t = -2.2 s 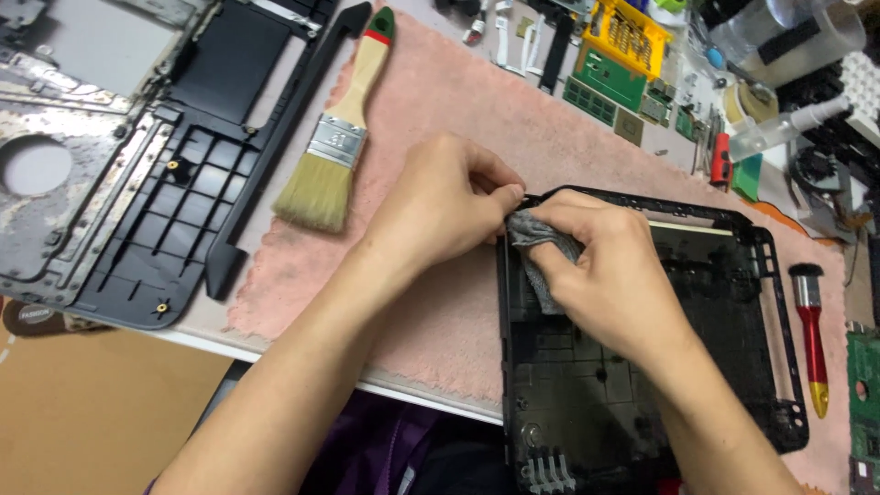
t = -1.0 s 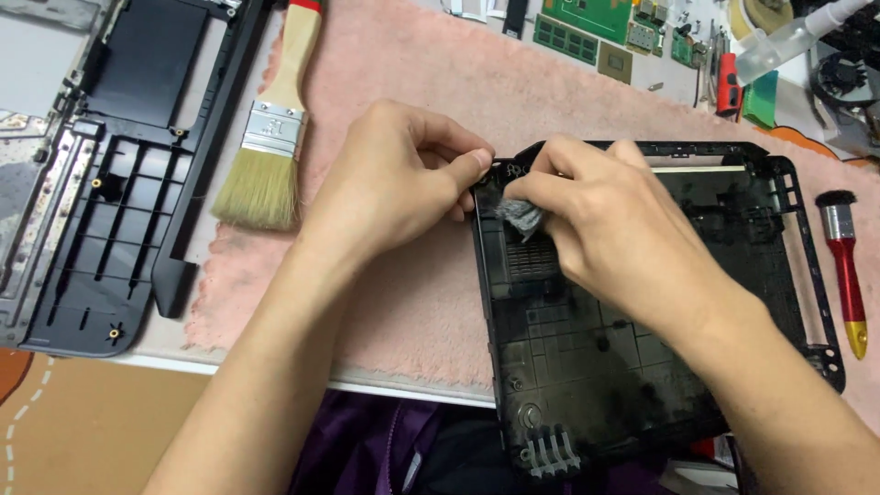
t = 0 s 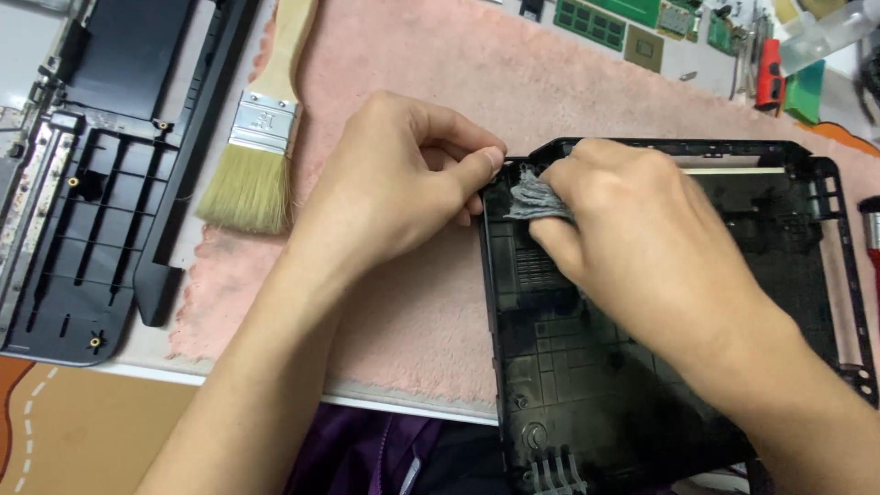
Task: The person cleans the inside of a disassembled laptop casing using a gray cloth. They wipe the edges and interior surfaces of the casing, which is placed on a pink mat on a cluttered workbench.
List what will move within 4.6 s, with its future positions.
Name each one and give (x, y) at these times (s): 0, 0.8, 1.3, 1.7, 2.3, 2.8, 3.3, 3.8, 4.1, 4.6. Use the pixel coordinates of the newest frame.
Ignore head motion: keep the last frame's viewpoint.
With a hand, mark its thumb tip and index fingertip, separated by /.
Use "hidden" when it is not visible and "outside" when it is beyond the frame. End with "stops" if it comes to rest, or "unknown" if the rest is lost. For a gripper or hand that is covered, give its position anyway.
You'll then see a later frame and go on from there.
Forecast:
gray cloth: (536, 198) (590, 206) (544, 207) (558, 229) (547, 229) (547, 231) (547, 226) (548, 222) (577, 221) (546, 240)
black laptop bottom casing: (674, 316) (640, 307) (641, 316) (635, 316) (650, 314) (655, 315) (674, 322) (673, 319) (674, 320) (664, 316)
right hand: (548, 221)/(574, 214) (555, 195)/(585, 207) (544, 215)/(563, 224) (557, 239)/(575, 254) (562, 249)/(557, 211) (561, 244)/(556, 230) (565, 247)/(559, 225) (565, 244)/(561, 229) (582, 235)/(564, 221) (564, 253)/(548, 231)

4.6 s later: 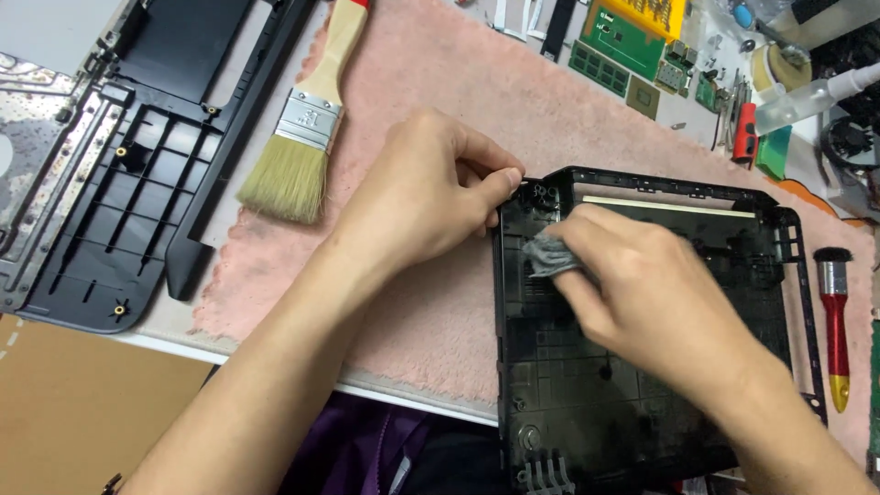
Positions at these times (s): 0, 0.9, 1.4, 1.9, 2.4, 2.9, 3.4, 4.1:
gray cloth: (551, 256) (544, 236) (548, 236) (543, 240) (549, 249) (556, 265) (565, 267) (751, 315)
black laptop bottom casing: (656, 330) (648, 325) (659, 329) (663, 325) (661, 323) (655, 324) (675, 334) (673, 335)
left hand: (518, 178)/(528, 185) (515, 177)/(525, 184) (515, 180)/(528, 186) (516, 180)/(528, 187) (518, 179)/(529, 185) (518, 180)/(527, 184) (519, 178)/(529, 184) (523, 240)/(495, 200)
right hand: (567, 269)/(554, 248) (551, 255)/(574, 272) (564, 255)/(578, 268) (549, 251)/(557, 265) (569, 258)/(577, 261) (585, 271)/(605, 268) (592, 272)/(581, 249) (749, 279)/(750, 280)

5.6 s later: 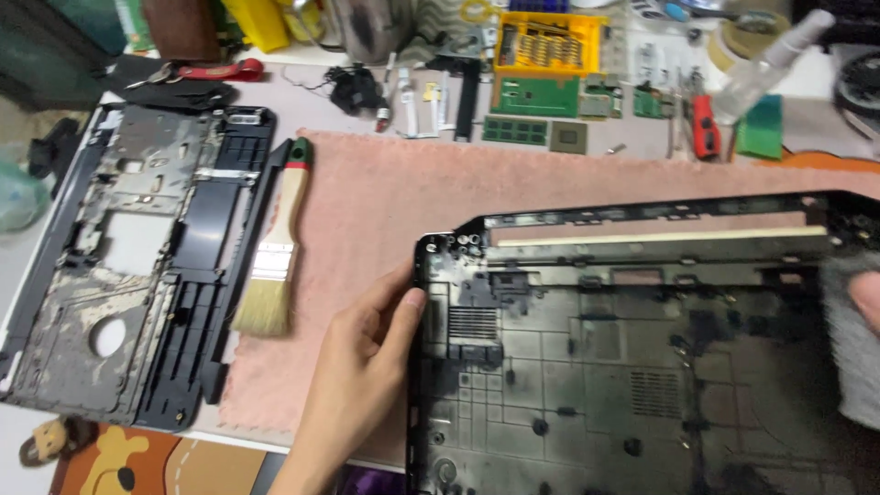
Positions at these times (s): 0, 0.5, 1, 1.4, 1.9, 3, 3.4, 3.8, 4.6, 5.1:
gray cloth: hidden hidden outside (559, 317) (460, 257) (454, 264) (459, 260) (467, 303) (456, 263) (455, 251)
black laptop bottom casing: (653, 378) (669, 397) (647, 393) (606, 380) (599, 375) (617, 400) (616, 388) (609, 377) (603, 384) (603, 374)
left hand: (420, 295)/(428, 254) (406, 282)/(415, 239) (412, 275)/(427, 224) (419, 266)/(452, 239) (406, 280)/(449, 244) (424, 277)/(468, 270) (419, 268)/(458, 268) (416, 258)/(454, 259) (421, 265)/(458, 263) (421, 263)/(458, 263)

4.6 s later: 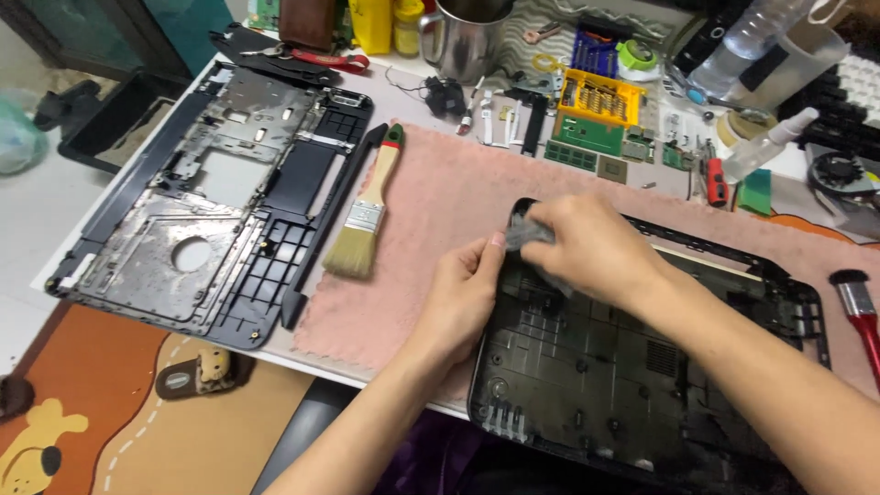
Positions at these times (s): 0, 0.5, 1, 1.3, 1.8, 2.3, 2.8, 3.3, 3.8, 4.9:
gray cloth: (529, 242) (530, 232) (537, 272) (524, 287) (527, 276) (535, 242) (530, 259) (529, 259) (527, 266) (526, 220)
black laptop bottom casing: (646, 351) (647, 342) (645, 339) (642, 335) (641, 334) (639, 332) (630, 330) (620, 320) (621, 323) (625, 327)
left hand: (500, 238)/(526, 245) (500, 237)/(526, 244) (498, 237)/(524, 245) (490, 240)/(516, 245) (490, 238)/(499, 214) (489, 251)/(506, 221) (497, 254)/(507, 219) (485, 251)/(505, 213) (478, 234)/(505, 216) (503, 260)/(505, 215)
right hand: (519, 255)/(531, 257) (533, 245)/(535, 240) (529, 275)/(527, 275) (513, 285)/(502, 289) (513, 273)/(501, 269) (513, 228)/(520, 239) (515, 241)/(514, 252) (506, 249)/(503, 259) (516, 260)/(503, 258) (534, 225)/(534, 224)

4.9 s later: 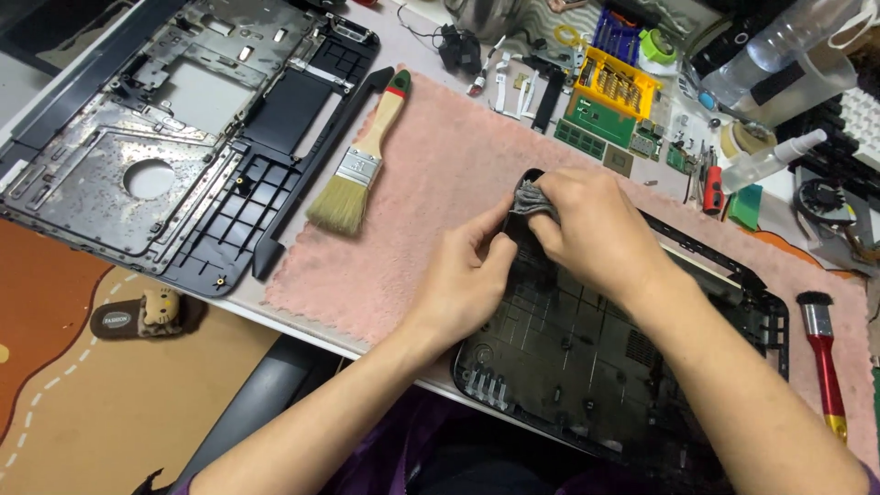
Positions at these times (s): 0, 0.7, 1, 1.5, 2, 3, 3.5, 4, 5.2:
gray cloth: (532, 202) (532, 226) (536, 238) (533, 259) (538, 206) (528, 251) (537, 240) (536, 200) (543, 259)
black laptop bottom casing: (626, 327) (634, 333) (638, 331) (648, 336) (655, 343) (658, 350) (656, 350) (657, 350) (649, 347)
right hand: (541, 209)/(540, 208) (536, 237)/(537, 232) (533, 244)/(532, 239) (519, 252)/(519, 260) (544, 221)/(542, 224) (531, 252)/(537, 269) (536, 240)/(543, 256) (544, 221)/(553, 222) (530, 263)/(555, 266)

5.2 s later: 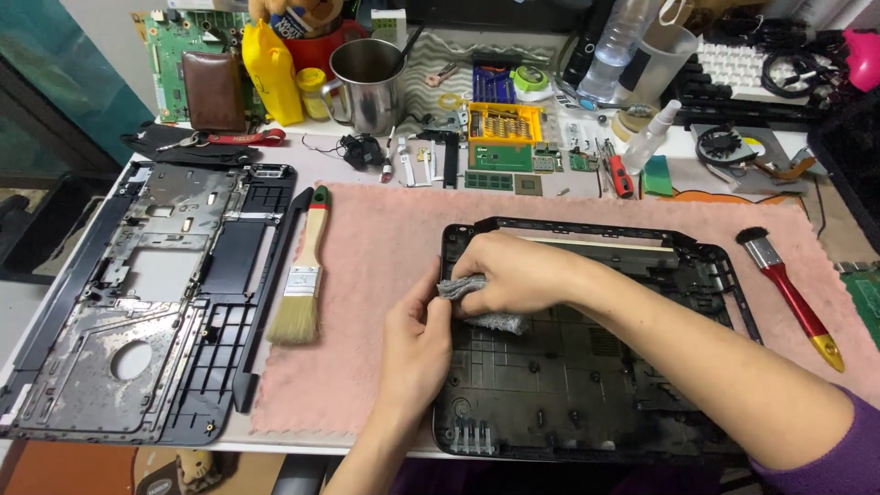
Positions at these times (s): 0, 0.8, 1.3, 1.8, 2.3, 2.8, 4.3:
gray cloth: (476, 300) (469, 286) (467, 271) (467, 275) (470, 294) (460, 280) (551, 278)
black laptop bottom casing: (595, 341) (596, 336) (595, 335) (590, 333) (588, 333) (581, 331) (571, 334)
left hand: (443, 297)/(441, 257) (421, 299)/(437, 258) (445, 303)/(442, 258) (443, 304)/(438, 262) (447, 301)/(445, 256) (440, 300)/(439, 259) (442, 280)/(436, 258)
right hand: (466, 307)/(487, 302) (461, 284)/(451, 282) (458, 265)/(462, 270) (454, 265)/(456, 271) (458, 293)/(466, 303) (459, 292)/(464, 300) (519, 274)/(520, 269)

